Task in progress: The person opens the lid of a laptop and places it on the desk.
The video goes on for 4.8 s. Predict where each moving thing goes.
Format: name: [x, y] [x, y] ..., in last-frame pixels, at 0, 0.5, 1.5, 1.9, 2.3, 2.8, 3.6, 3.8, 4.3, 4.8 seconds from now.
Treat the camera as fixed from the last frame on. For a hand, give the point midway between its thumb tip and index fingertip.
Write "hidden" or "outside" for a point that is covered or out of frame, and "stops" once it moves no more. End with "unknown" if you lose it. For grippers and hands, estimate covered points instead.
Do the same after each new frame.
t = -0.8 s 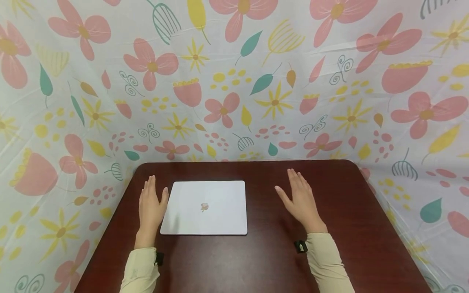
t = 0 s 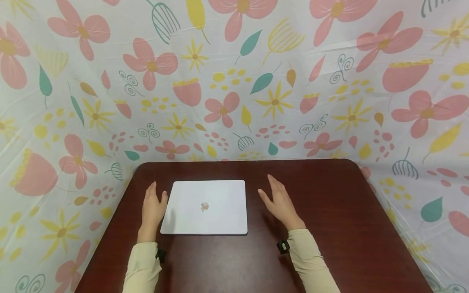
silver Apple laptop: [205, 207] [205, 207] [205, 207] [206, 207] [206, 207] [207, 207] [211, 208] [212, 208] [217, 208] [223, 209]
left hand: [167, 187] [168, 193] [173, 205] [174, 205] [177, 205] [178, 207] [181, 208] [183, 208] [188, 209] [195, 210]
right hand: [272, 183] [265, 189] [253, 201] [250, 203] [251, 204] [252, 204] [257, 204] [259, 204] [264, 204] [271, 205]

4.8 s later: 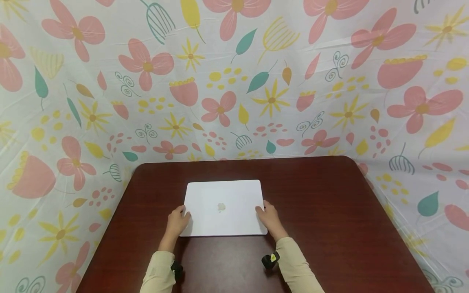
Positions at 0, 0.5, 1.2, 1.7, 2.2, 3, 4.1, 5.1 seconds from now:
silver Apple laptop: [222, 208] [228, 208] [237, 209] [242, 209] stops
left hand: [194, 209] [200, 210] [209, 210] [213, 210] [214, 212] [214, 213] [213, 224] [212, 225]
right hand: [269, 203] [276, 204] [286, 205] [290, 205] [289, 206] [288, 209] [289, 226] [292, 227]

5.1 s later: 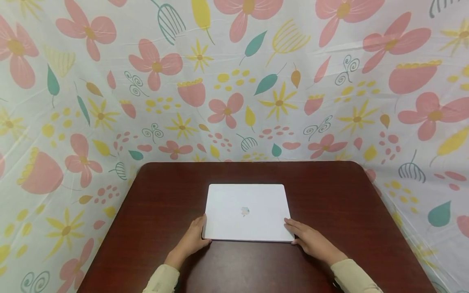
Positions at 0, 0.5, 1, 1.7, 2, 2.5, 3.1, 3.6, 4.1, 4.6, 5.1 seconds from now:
silver Apple laptop: [246, 212] [246, 212] [246, 212] [246, 211] [247, 211] [246, 211] [246, 209] [246, 209] [247, 204] [247, 198] [246, 194]
right hand: [296, 232] [297, 231] [298, 230] [298, 226] [298, 224] [299, 214] [298, 197] [298, 182] [298, 170] [298, 159] [296, 151]

